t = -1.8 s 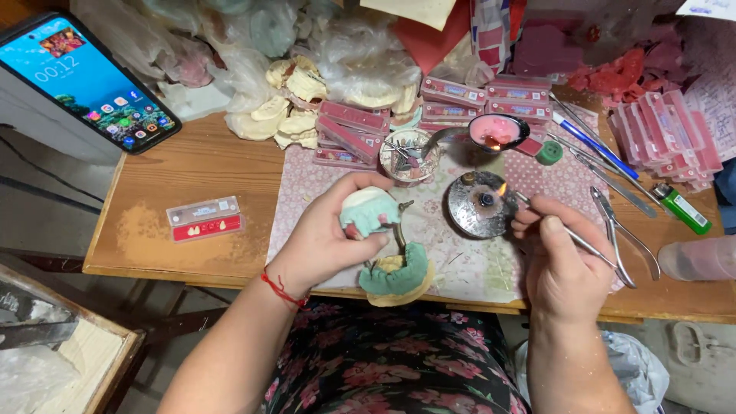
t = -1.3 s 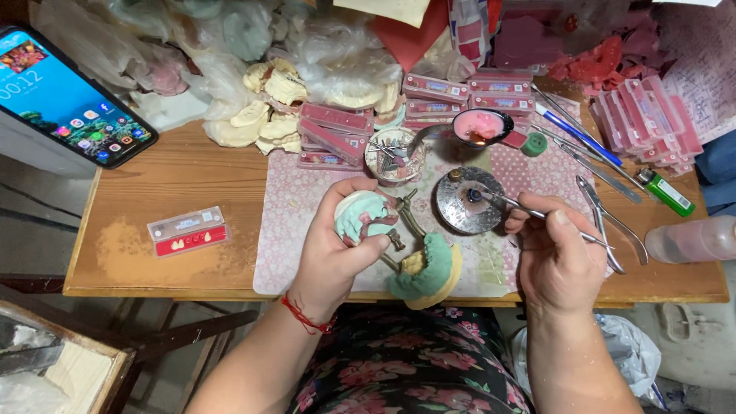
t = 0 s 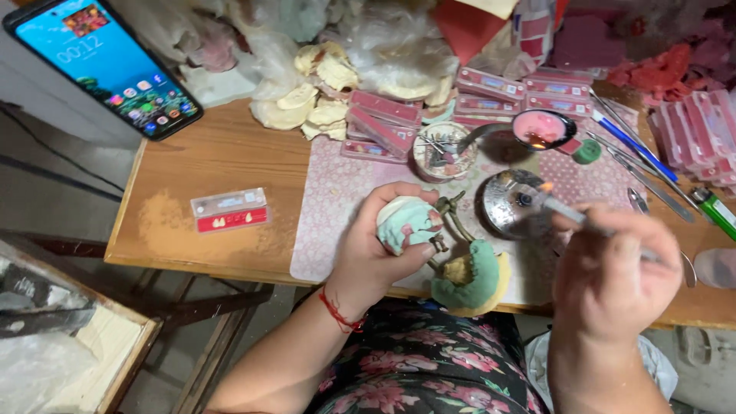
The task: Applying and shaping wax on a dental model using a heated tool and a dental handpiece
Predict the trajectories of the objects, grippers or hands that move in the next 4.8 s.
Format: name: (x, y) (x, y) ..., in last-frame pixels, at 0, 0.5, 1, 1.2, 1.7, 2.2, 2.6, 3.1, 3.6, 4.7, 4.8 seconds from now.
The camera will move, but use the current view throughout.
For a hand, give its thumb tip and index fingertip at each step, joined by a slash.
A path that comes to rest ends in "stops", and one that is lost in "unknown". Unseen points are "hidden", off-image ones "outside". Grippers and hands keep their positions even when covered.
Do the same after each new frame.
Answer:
hinged articulator with green dental casts: (439, 251) (424, 241) (423, 244) (424, 244) (426, 244) (428, 244) (436, 248) (440, 251) (424, 243) (220, 252) (212, 254)
metal wax spatula: (587, 221) (468, 283) (467, 293) (471, 294) (475, 294) (479, 296) (546, 268) (636, 191) (605, 227) (580, 231) (580, 231)
left hand: (434, 249)/(423, 199) (428, 247)/(416, 197) (426, 247)/(416, 195) (427, 247)/(416, 194) (430, 247)/(418, 194) (430, 246)/(419, 193) (432, 248)/(419, 193) (434, 247)/(419, 196) (416, 235)/(398, 190) (203, 248)/(165, 204) (197, 246)/(160, 204)
right hand: (619, 237)/(597, 221) (481, 308)/(469, 284) (472, 314)/(461, 291) (476, 314)/(463, 294) (482, 310)/(463, 292) (479, 305)/(467, 290) (557, 272)/(535, 262) (647, 188)/(636, 178) (606, 233)/(608, 221) (366, 220)/(370, 220) (345, 205)/(337, 199)

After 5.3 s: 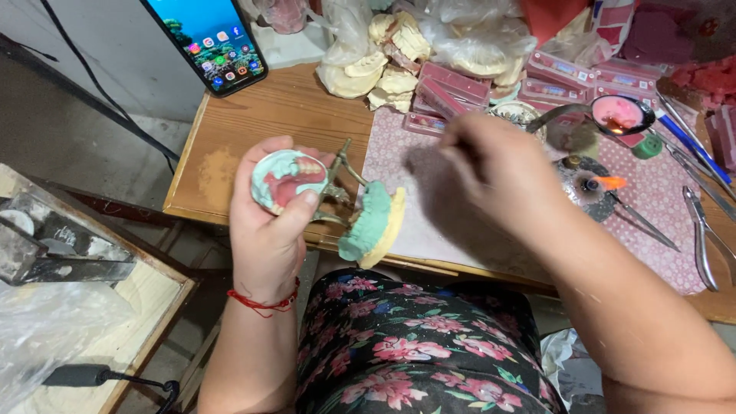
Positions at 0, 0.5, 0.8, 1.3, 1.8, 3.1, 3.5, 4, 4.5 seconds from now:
hinged articulator with green dental casts: (328, 201) (438, 213) (478, 218) stops
small artificial tooth: hidden hidden hidden hidden (538, 204) (492, 211) stops
left hand: (317, 192)/(287, 145) (426, 202)/(418, 153) (466, 203)/(469, 158) (470, 203)/(476, 156) (476, 217)/(483, 166) (469, 230)/(480, 168) stops
right hand: (453, 157)/(443, 153) (561, 241)/(554, 231) (574, 245)/(571, 237) (564, 228)/(564, 216) (544, 221)/(549, 212) (500, 226)/(498, 219) (500, 223)/(502, 216) stops

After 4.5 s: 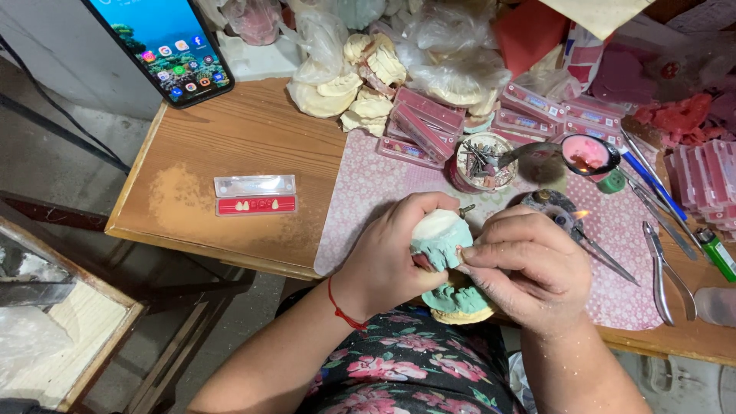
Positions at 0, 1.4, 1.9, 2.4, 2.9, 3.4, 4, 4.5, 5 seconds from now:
hinged articulator with green dental casts: (449, 261) (470, 263) (490, 287) (491, 299) (480, 293) (473, 291) stops
small artificial tooth: (460, 253) (489, 251) (509, 290) (508, 303) (494, 303) (488, 303) (489, 303) (486, 301) hidden
left hand: (440, 267)/(453, 207) (472, 278)/(466, 205) (495, 292)/(517, 241) (494, 307)/(516, 256) (470, 328)/(502, 252) (481, 331)/(500, 255) (480, 331)/(500, 256) (467, 323)/(495, 252) (467, 324)/(493, 250)
right hand: (469, 268)/(468, 254) (476, 333)/(506, 231) (459, 341)/(509, 253) (464, 348)/(515, 266) (458, 353)/(510, 269) (478, 328)/(484, 317) (481, 332)/(487, 317) (472, 332)/(534, 336) (479, 335)/(538, 338)

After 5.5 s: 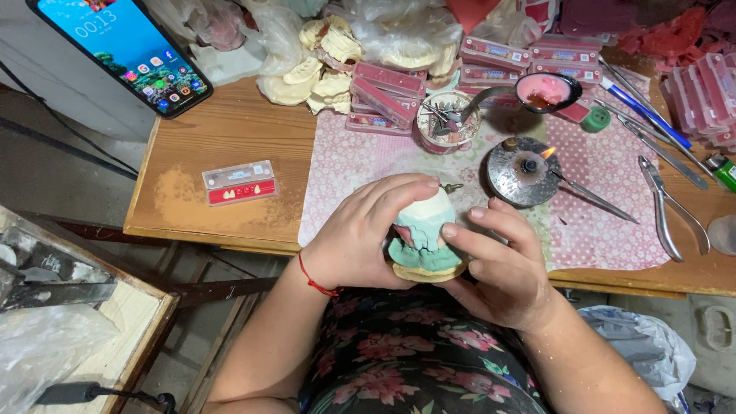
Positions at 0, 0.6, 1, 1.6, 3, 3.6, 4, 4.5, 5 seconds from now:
hinged articulator with green dental casts: (425, 236) (428, 233) (430, 241) (433, 229) (446, 206) (442, 207) (441, 210) stops
metal wax spatula: (595, 199) (595, 199) (595, 199) (595, 199) (625, 180) (639, 132) (620, 172) (594, 197) (536, 237)
small artificial tooth: hidden (439, 240) (447, 249) (437, 222) (438, 193) (436, 198) (432, 206) stops
left hand: (431, 270)/(432, 191) (430, 275)/(431, 192) (439, 280)/(441, 203) (420, 277)/(424, 180) (445, 206)/(442, 156) (437, 208)/(440, 156) (434, 210)/(437, 159) (430, 217)/(436, 162) (435, 225)/(435, 164)
right hand: (442, 280)/(476, 265) (452, 286)/(495, 253) (450, 287)/(461, 265) (492, 261)/(500, 245) (633, 173)/(610, 167) (650, 125)/(629, 124) (633, 170)/(618, 165) (609, 195)/(585, 191) (536, 238)/(524, 228)

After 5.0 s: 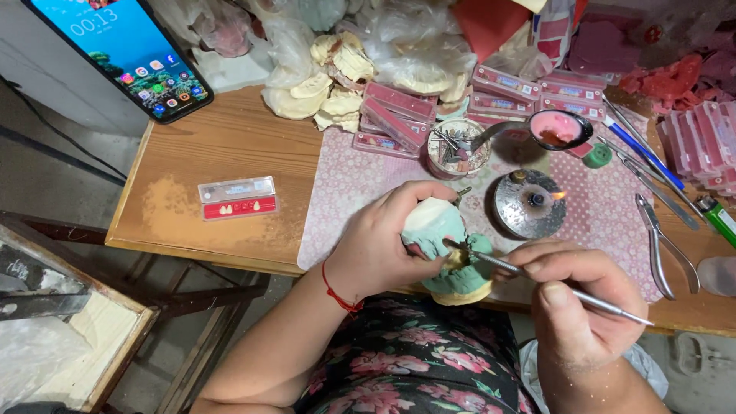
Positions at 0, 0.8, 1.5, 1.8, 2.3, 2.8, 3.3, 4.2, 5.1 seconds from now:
metal wax spatula: (552, 285) (554, 295) (554, 301) (554, 302) (546, 308) (668, 188) (690, 227) (602, 246) (601, 243)
left hand: (443, 259)/(447, 197) (438, 257)/(446, 196) (437, 254)/(445, 196) (438, 253)/(446, 195) (438, 256)/(446, 196) (439, 252)/(448, 198) (438, 253)/(446, 197) (434, 246)/(443, 195) (430, 251)/(443, 194)
right hand: (552, 286)/(537, 273) (548, 295)/(535, 281) (552, 303)/(539, 288) (551, 305)/(537, 290) (537, 303)/(525, 290) (657, 182)/(649, 178) (676, 225)/(658, 208) (585, 243)/(583, 230) (582, 238)/(610, 216)

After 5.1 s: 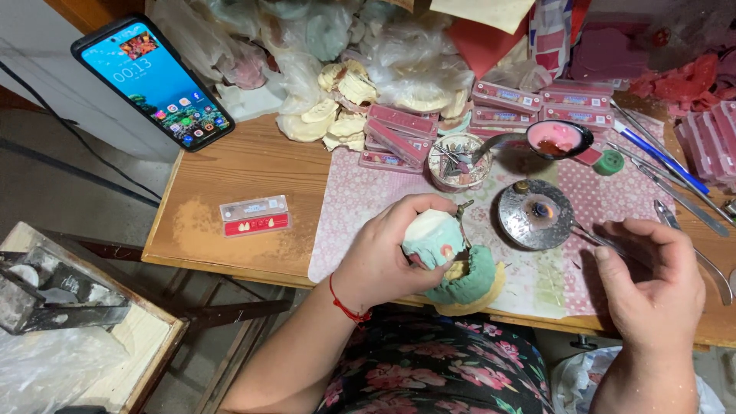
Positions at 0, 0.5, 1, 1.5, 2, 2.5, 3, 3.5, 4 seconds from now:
hinged articulator with green dental casts: (451, 258) (449, 258) (452, 262) (464, 295) (458, 293) (469, 301) (488, 299) (515, 343) (439, 224)
small artificial tooth: (447, 251) (446, 251) (445, 256) (455, 307) (408, 285) (393, 271) hidden hidden hidden
left hand: (438, 266)/(448, 209) (438, 264)/(447, 209) (442, 266)/(449, 215) (463, 304)/(460, 241) (433, 303)/(432, 237) (433, 320)/(426, 241) (385, 328)/(434, 238) (486, 338)/(490, 335) (447, 252)/(453, 229)
right hand: (601, 250)/(630, 226) (608, 280)/(619, 275) (446, 326)/(485, 243) (454, 356)/(503, 272) (478, 370)/(512, 284) (526, 390)/(534, 286) (590, 378)/(561, 270) (644, 352)/(516, 257) (623, 255)/(630, 252)

